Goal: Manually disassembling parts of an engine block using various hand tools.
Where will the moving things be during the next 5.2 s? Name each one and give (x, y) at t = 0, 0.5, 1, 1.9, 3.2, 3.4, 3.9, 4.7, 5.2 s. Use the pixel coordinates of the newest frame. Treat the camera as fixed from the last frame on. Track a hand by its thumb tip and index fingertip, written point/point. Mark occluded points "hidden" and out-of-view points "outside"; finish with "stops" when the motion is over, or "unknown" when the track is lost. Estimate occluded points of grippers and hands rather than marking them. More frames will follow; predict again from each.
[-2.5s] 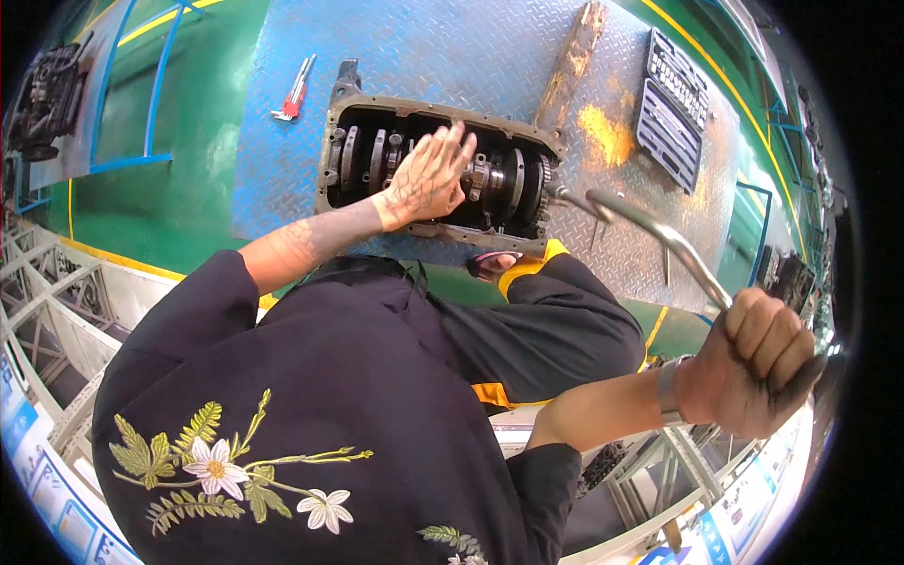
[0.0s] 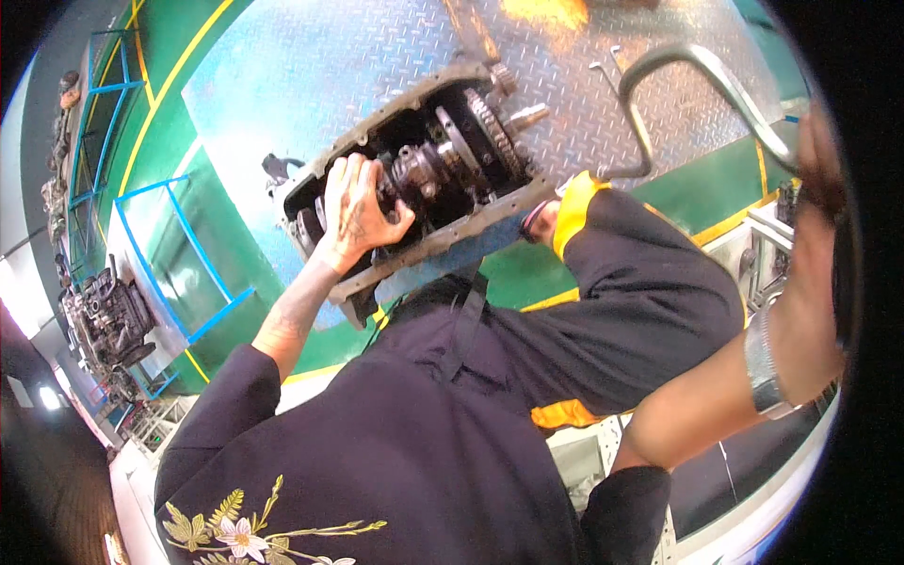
chrome crank-shaped speed wrench: hidden hidden hidden (635, 165) hidden hidden hidden (602, 115) (571, 112)
dark metal crankshaft bearing cap: (384, 191) (390, 193) (398, 214) (569, 329) (722, 270) (685, 294) hidden hidden hidden
left hand: (402, 198)/(382, 175) (397, 205)/(388, 166) (382, 217)/(367, 181) (569, 334)/(543, 288) (739, 213)/(740, 197) (685, 176)/(679, 168) (624, 226)/(616, 219) (583, 255)/(580, 245) (369, 226)/(360, 228)

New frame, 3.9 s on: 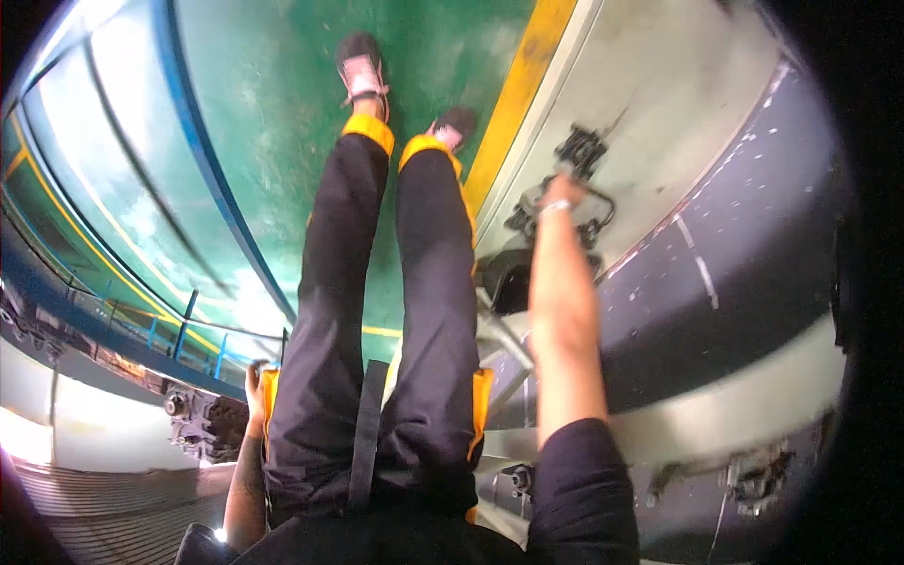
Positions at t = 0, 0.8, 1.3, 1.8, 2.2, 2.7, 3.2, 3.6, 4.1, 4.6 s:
chrome crank-shaped speed wrench: hidden (177, 439) (180, 434) (179, 440) (189, 484) (209, 502) (198, 499) (199, 498) (190, 504) (193, 503)
left hand: (267, 372)/(265, 361) (253, 446)/(246, 447) (231, 445)/(232, 444) (230, 435)/(236, 433) (216, 473)/(201, 474) (207, 497)/(202, 489) (196, 503)/(190, 487) (202, 501)/(195, 489) (182, 516)/(182, 509) (193, 520)/(189, 512)
right hand: (560, 164)/(568, 174) (290, 310)/(301, 299) (219, 345)/(212, 338) (200, 358)/(204, 348) (200, 489)/(216, 499) (213, 544)/(219, 552) (190, 558)/(199, 559) (184, 559)/(190, 559) (189, 549)/(197, 547) (183, 545)/(192, 546)

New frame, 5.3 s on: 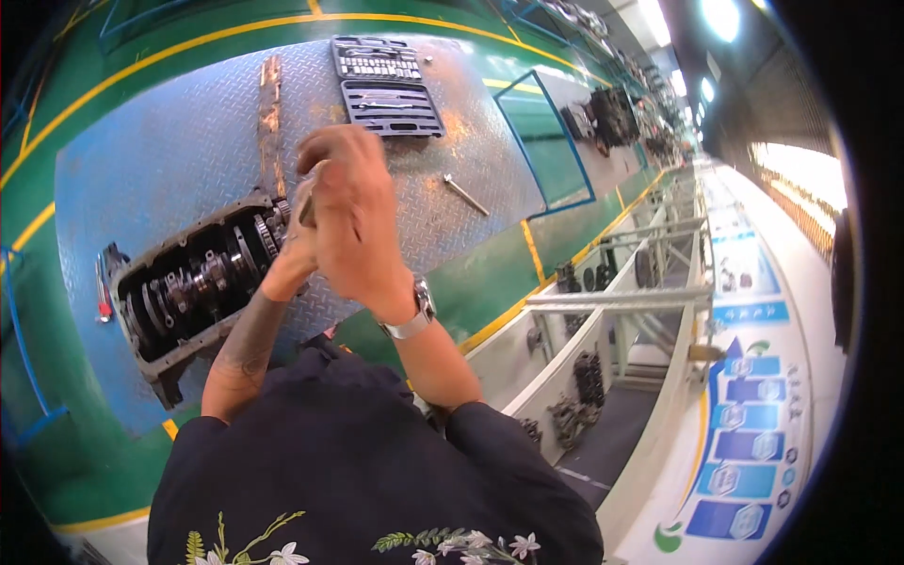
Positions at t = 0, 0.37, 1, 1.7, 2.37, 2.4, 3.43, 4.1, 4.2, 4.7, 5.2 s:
chrome crank-shaped speed wrench: (305, 205) (317, 227) (347, 208) (279, 177) (369, 178) (365, 168) (265, 200) (334, 261) (353, 238) (336, 236) (324, 215)
left hand: (380, 198)/(368, 188) (345, 234)/(337, 207) (280, 180)/(267, 229) (303, 162)/(314, 187) (364, 199)/(347, 191) (361, 195)/(335, 188) (312, 200)/(296, 207) (346, 217)/(327, 243) (364, 204)/(340, 226) (395, 191)/(380, 200) (411, 185)/(385, 170)
right hand: (343, 163)/(331, 175) (380, 227)/(349, 220) (348, 174)/(317, 200) (236, 163)/(237, 178) (364, 125)/(352, 101) (390, 119)/(363, 100) (332, 149)/(405, 162) (238, 157)/(303, 155) (249, 166)/(309, 158) (272, 188)/(335, 188) (295, 167)/(364, 211)

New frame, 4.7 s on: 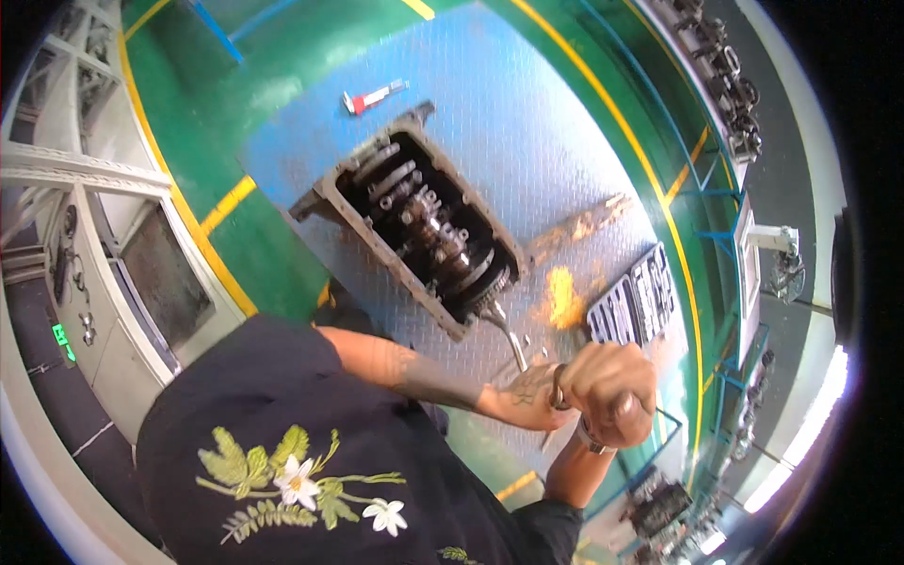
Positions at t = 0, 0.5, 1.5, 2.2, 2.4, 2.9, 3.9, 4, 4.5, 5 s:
chrome crank-shaped speed wrench: (544, 393) (555, 371) (555, 382) (534, 373) (553, 351) (551, 357) (567, 347) (556, 354) (561, 379) (579, 389)
left hand: (576, 406)/(565, 397) (584, 417)/(594, 395) (581, 405)/(560, 395) (562, 402)/(541, 387) (571, 394)/(549, 375) (563, 396)/(550, 390) (561, 307)/(583, 308) (536, 275)/(568, 279) (553, 290)/(577, 285) (621, 269)/(651, 260)
right hand: (630, 411)/(610, 418) (642, 417)/(599, 449) (709, 381)/(671, 401) (705, 396)/(665, 412) (722, 342)/(685, 369) (679, 335)/(670, 367) (711, 317)/(692, 343) (715, 318)/(692, 339) (697, 307)/(657, 328) (666, 349)/(664, 315)

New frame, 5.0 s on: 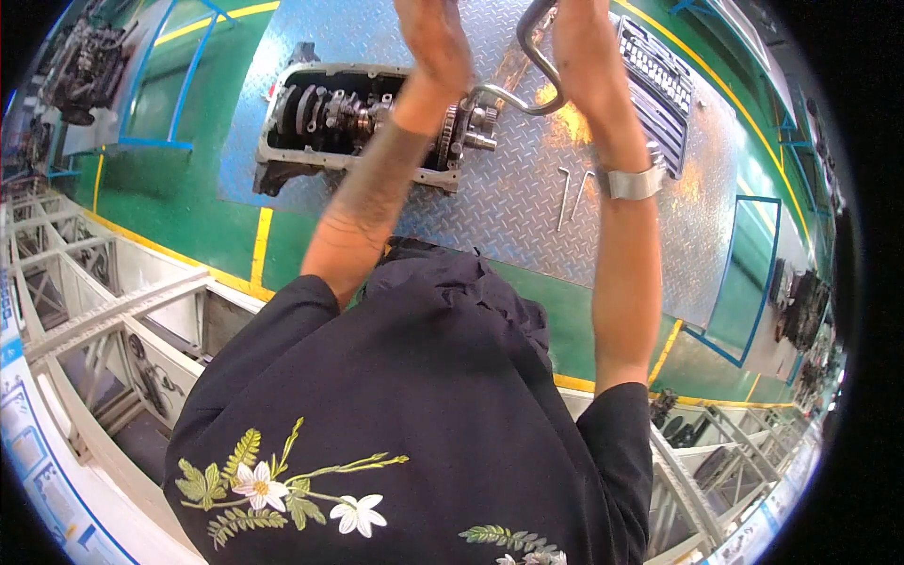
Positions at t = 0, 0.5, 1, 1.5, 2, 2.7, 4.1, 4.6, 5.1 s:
chrome crank-shaped speed wrench: (548, 106) (563, 91) (570, 45) (477, 77) (460, 79) (445, 72) (451, 39) (422, 111) (461, 181)
left hand: outside outside/(529, 2) outside outside outside outside outside unknown
right hand: outside (575, 64)/(544, 96) (504, 16)/(494, 42) (451, 68)/(456, 68) (425, 66)/(424, 66) (415, 65)/(410, 66) (389, 36)/(387, 30) (377, 112)/(387, 120) (389, 171)/(408, 179)

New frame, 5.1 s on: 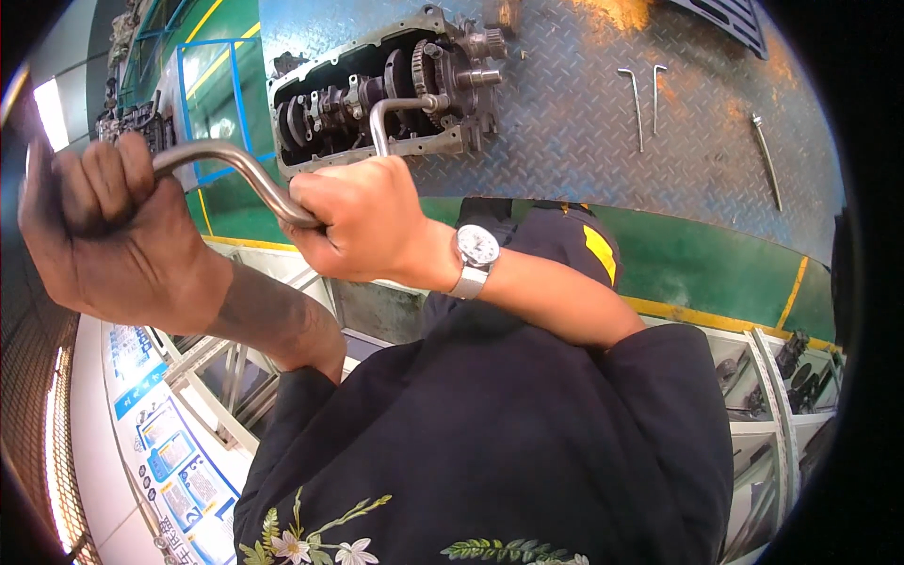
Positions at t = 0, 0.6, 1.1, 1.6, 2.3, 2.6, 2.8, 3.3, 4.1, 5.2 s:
chrome crank-shaped speed wrench: (339, 209) (383, 249) (340, 160) (349, 7) (288, 143) (314, 39) (325, 168) (312, 148) (307, 166) (649, 121)
left hand: (36, 174)/(65, 232) (51, 324)/(124, 343) unknown
right hand: (288, 220)/(316, 213) (333, 268)/(354, 250) (273, 172)/(310, 178) (296, 46)/(307, 44) (266, 137)/(276, 130) (277, 72)/(278, 55) (320, 188)/(313, 170) (291, 165)/(285, 143) (278, 185)/(287, 150) (654, 151)/(657, 170)

